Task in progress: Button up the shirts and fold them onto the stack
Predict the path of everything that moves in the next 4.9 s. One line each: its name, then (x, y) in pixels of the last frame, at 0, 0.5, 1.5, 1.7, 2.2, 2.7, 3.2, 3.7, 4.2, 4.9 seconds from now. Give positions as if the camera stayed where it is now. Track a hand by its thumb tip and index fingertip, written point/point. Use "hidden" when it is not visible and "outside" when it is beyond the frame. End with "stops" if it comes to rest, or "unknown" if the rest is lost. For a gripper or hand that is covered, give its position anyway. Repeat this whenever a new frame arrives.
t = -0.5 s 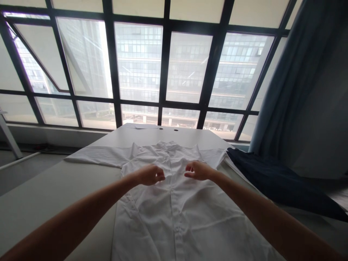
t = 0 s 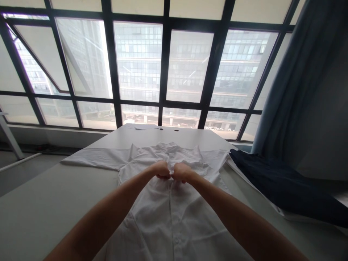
white button-up shirt: (174, 203) (173, 203) (173, 201) (174, 202) (173, 195) (172, 194) (173, 196) stops
left hand: (167, 178)/(166, 178) (172, 171)/(169, 174) (172, 176)/(171, 178) (172, 173)/(171, 175) (176, 170)/(171, 175) stops
right hand: (173, 178)/(175, 178) (173, 170)/(173, 172) (174, 173)/(173, 175) (173, 170)/(172, 172) (172, 171)/(171, 173) (171, 173)/(171, 173) (171, 174)/(171, 174) (170, 174)/(171, 174) (171, 173)/(171, 173) (173, 172)/(171, 174)

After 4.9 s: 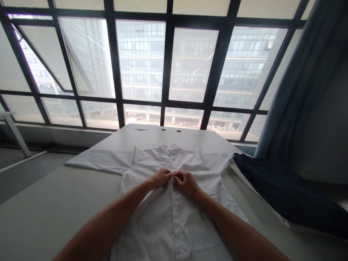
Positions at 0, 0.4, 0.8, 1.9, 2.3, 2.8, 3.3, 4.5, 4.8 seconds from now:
white button-up shirt: (175, 202) (175, 203) (174, 202) (174, 204) (174, 203) (176, 206) (176, 195) (176, 190) (176, 192)
left hand: (177, 174)/(170, 179) (177, 174)/(175, 179) (175, 175)/(171, 185) (172, 174)/(172, 176) (173, 175)/(172, 176) (170, 182)/(168, 172) (169, 166)/(167, 169) (175, 162)/(172, 166) (174, 162)/(172, 167)
right hand: (175, 177)/(173, 178) (176, 178)/(175, 181) (174, 178)/(174, 180) (175, 175)/(174, 178) (176, 175)/(174, 179) (178, 181)/(179, 177) (176, 174)/(176, 174) (174, 162)/(174, 165) (173, 164)/(174, 165)

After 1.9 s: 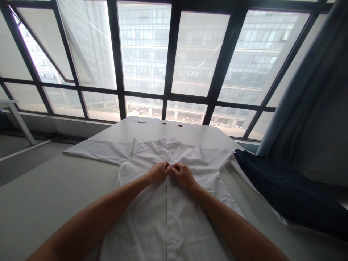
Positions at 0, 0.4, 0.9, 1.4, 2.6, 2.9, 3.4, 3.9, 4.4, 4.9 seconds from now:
white button-up shirt: (170, 196) (170, 195) (171, 198) (172, 188) (173, 182) (172, 184) (173, 183) (172, 183) (173, 183) (171, 191)
left hand: (170, 167)/(170, 169) (170, 168)/(169, 169) (167, 175)/(166, 165) (167, 159)/(165, 162) (173, 155)/(171, 160) (172, 155)/(170, 160) (173, 155)/(172, 159) (173, 154)/(171, 159) (171, 155)/(171, 158) (168, 161)/(168, 155)
right hand: (172, 168)/(171, 171) (173, 168)/(171, 172) (176, 174)/(177, 171) (174, 167)/(173, 168) (172, 155)/(172, 158) (172, 157)/(172, 159) (173, 156)/(172, 158) (171, 157)/(171, 159) (173, 155)/(173, 160) (174, 162)/(176, 158)

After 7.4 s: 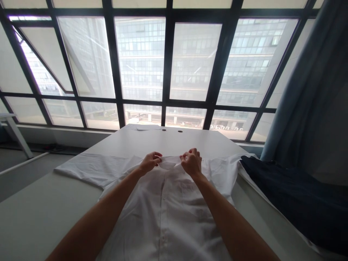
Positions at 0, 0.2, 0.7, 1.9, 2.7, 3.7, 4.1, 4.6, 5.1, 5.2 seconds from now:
left hand: (162, 160)/(162, 157) (164, 163)/(164, 159) (168, 167)/(163, 166) (170, 165)/(168, 162) (166, 160)/(164, 154) (164, 155)/(162, 160) (167, 160)/(164, 153) (164, 158)/(161, 151) (163, 156)/(162, 149) (163, 158)/(168, 153)
right hand: (182, 156)/(182, 158) (180, 159)/(178, 157) (169, 161)/(175, 168) (175, 161)/(178, 166) (177, 159)/(175, 158) (172, 162)/(169, 161) (173, 160)/(172, 161) (167, 163)/(169, 162) (169, 165)/(171, 166) (169, 166)/(172, 166)

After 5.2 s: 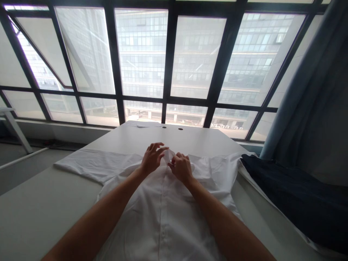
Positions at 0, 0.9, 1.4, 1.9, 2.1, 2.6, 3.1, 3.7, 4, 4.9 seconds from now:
left hand: (163, 155)/(168, 150) (165, 159)/(169, 159) (168, 161)/(169, 152) (165, 158)/(164, 159) (163, 155)/(162, 157) (160, 152)/(160, 154) (177, 166)/(174, 168) (177, 168)/(176, 166) stops
right hand: (169, 163)/(172, 163) (182, 152)/(182, 158) (182, 156)/(179, 153) (179, 160)/(179, 155) (182, 161)/(183, 161) (184, 164)/(183, 157) (185, 161)/(183, 154) unknown

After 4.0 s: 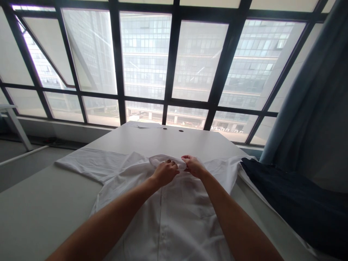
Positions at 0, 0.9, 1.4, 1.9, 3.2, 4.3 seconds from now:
white button-up shirt: (164, 209) (163, 209) (163, 208) (163, 208) (163, 206) (161, 199)
left hand: (178, 172)/(176, 171) (177, 171)/(175, 169) (173, 163)/(169, 163) (166, 160)/(164, 160) (164, 169)/(165, 160) (156, 163)/(154, 157)
right hand: (181, 158)/(181, 157) (183, 159)/(185, 162) (176, 161)/(176, 156) (178, 163)/(175, 160) (178, 168)/(176, 160) (186, 166)/(188, 162)

